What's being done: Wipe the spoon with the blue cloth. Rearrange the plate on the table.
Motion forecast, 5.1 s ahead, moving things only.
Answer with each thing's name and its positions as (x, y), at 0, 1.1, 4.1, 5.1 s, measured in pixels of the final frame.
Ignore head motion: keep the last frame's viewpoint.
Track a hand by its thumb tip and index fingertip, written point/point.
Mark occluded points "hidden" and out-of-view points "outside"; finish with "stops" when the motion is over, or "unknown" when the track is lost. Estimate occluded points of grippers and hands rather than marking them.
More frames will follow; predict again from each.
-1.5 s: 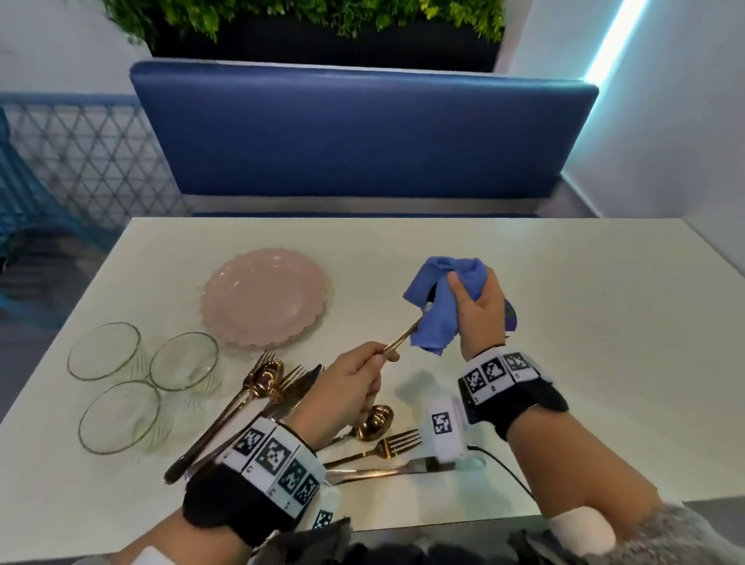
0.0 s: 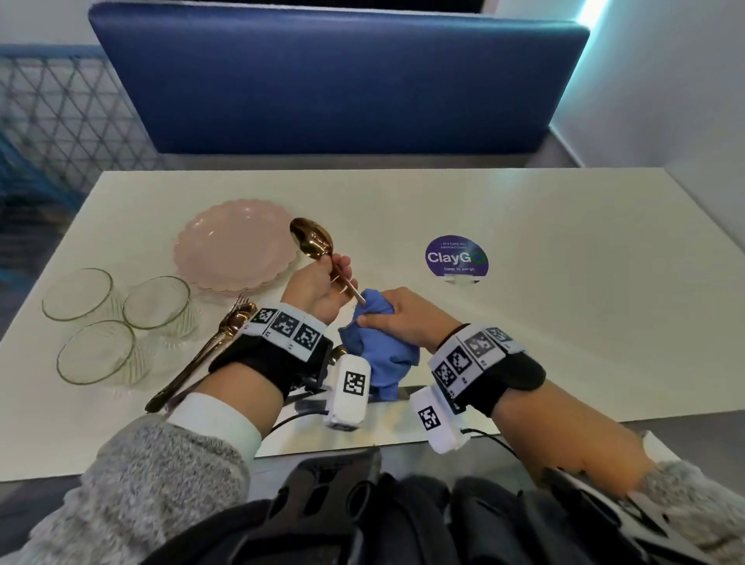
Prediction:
blue cloth: (378, 344) (422, 320) (95, 346) (95, 346)
gold spoon: (331, 261) (302, 366) (307, 397) (307, 397)
pink scalloped plate: (236, 245) (236, 245) hidden (381, 157)
left hand: (326, 257)/(337, 258) (362, 359)/(362, 347) unknown
right hand: (357, 318)/(370, 324) (417, 283)/(416, 284) unknown

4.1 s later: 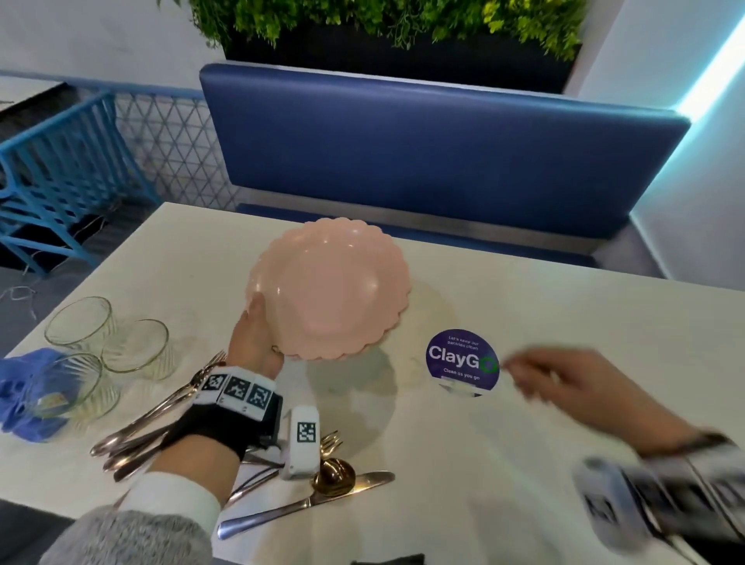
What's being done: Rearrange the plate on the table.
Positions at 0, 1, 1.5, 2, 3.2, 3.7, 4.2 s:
pink scalloped plate: hidden (389, 238) (411, 258) (429, 275) stops
pink scalloped plate: hidden (303, 283) (307, 277) (344, 273) hidden hidden (629, 310)

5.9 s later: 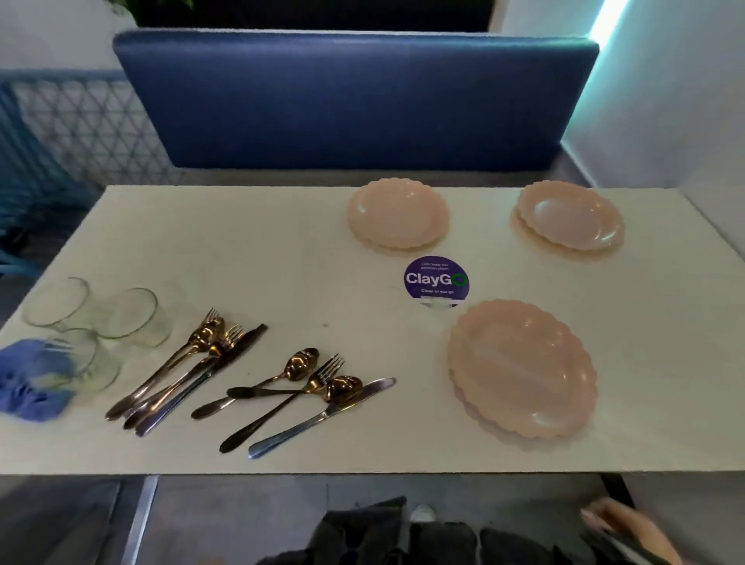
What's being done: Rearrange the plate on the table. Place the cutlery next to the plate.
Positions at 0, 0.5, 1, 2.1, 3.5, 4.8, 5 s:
gold spoon: (268, 380) (268, 380) (268, 380) (273, 360) hidden hidden hidden
bunch of cutlery: (189, 373) hidden hidden (212, 326) (356, 309) (411, 256) (408, 258)
silver table knife: (324, 416) (324, 416) (324, 416) hidden hidden (486, 299) (500, 307)

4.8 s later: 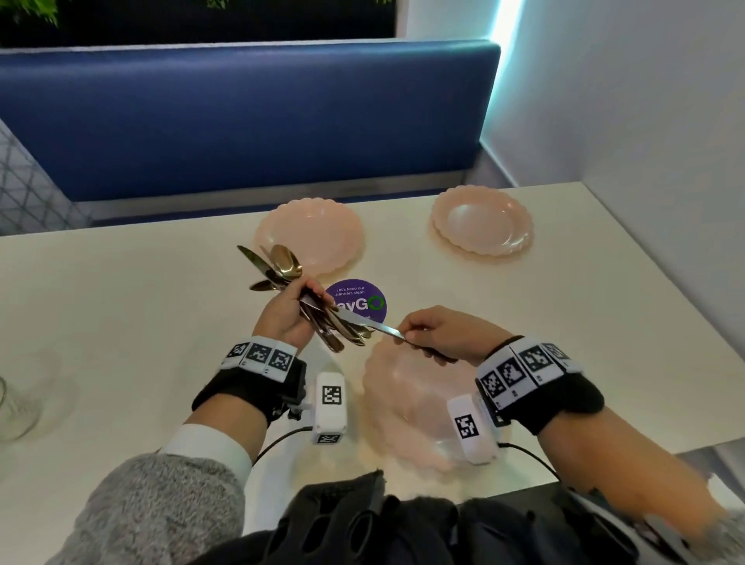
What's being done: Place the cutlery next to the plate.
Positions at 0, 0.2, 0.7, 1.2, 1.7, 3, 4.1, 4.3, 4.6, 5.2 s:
bunch of cutlery: (303, 297) (302, 298) (359, 314) (390, 329) (414, 337) (434, 334) (308, 362) (267, 368) (240, 380) (205, 372)
silver table knife: (390, 332) (405, 337) (519, 366) (531, 375) (538, 385) stops
gold fork: hidden hidden hidden hidden hidden hidden hidden hidden (319, 333) (377, 350)
left hand: (316, 277)/(315, 289) (312, 281)/(310, 291) (369, 290)/(382, 300) (404, 308)/(422, 321) (428, 319)/(442, 320) (446, 313)/(460, 317) (318, 336)/(332, 335) (281, 346)/(295, 345) (253, 362)/(268, 366) (227, 356)/(228, 354)
right hand: (407, 334)/(396, 346) (437, 350)/(435, 359) (539, 394)/(533, 396) (549, 401)/(541, 399) (522, 346)/(519, 343) (568, 384)/(569, 381) (332, 353)/(323, 350) (273, 359)/(281, 362) (244, 376)/(249, 389) (312, 373)/(308, 379)

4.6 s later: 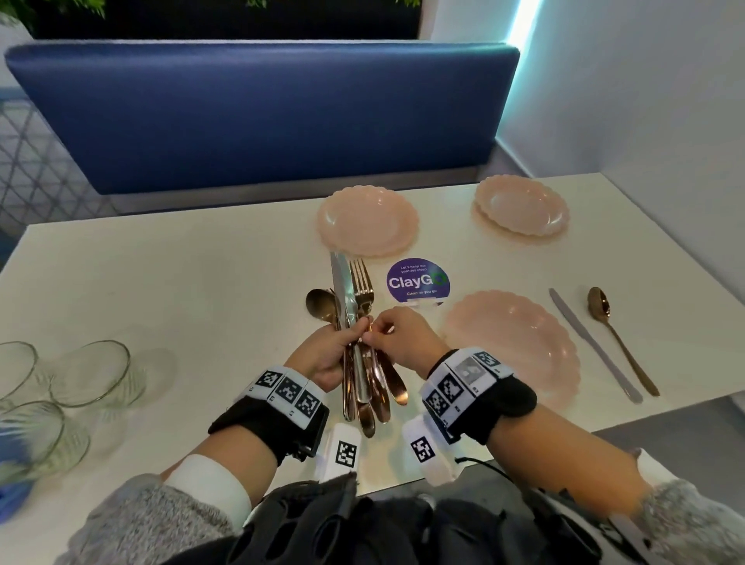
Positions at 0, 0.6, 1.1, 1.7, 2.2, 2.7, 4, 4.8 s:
bunch of cutlery: (356, 338) (316, 334) (313, 344) (305, 346) (304, 313) (268, 276) (218, 252) (226, 247)
gold fork: (369, 315) (424, 329) (429, 383) (448, 401) stops
silver table knife: hidden hidden hidden hidden (294, 301) (280, 221) (298, 239) (304, 221)
left hand: (367, 321)/(381, 324) (332, 321)/(336, 317) (330, 331)/(337, 327) (316, 320)/(329, 328) (300, 290)/(319, 288) (268, 259)/(280, 253) (223, 239)/(235, 237) (230, 238)/(238, 230)
right hand: (363, 333)/(374, 342) (420, 330)/(422, 333) (427, 382)/(432, 385) (346, 312)/(345, 310) (302, 323)/(290, 323) (296, 230)/(280, 224) (295, 219)/(300, 209) (242, 251)/(236, 252)

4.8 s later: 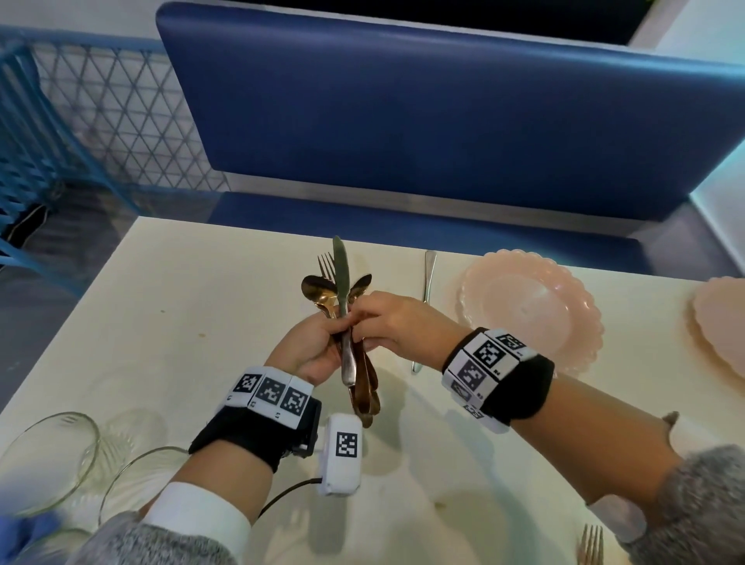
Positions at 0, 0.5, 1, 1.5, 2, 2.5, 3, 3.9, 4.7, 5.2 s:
bunch of cutlery: (347, 330) (332, 328) (329, 330) (340, 332) (411, 332) (575, 367) (618, 350) (568, 342) (591, 340) (670, 388)
gold spoon: (357, 320) (410, 287) (405, 308) (409, 299) stops
gold fork: hidden hidden hidden hidden hidden hidden outside (665, 339) outside outside
left hand: (353, 316)/(368, 310) (339, 313)/(354, 305) (338, 317)/(351, 309) (348, 313)/(361, 309) (423, 314)/(446, 311) (599, 328)/(620, 331) (630, 318)/(658, 322) (575, 314)/(593, 312) (598, 322)/(612, 310) (683, 354)/(713, 348)
right hand: (367, 343)/(358, 342) (410, 258)/(410, 264) (407, 285)/(408, 284) (400, 263)/(400, 266) (439, 331)/(418, 315) (673, 343)/(628, 326) (733, 264)/(734, 275) (591, 306)/(601, 313) (648, 278)/(633, 281) (710, 385)/(687, 358)

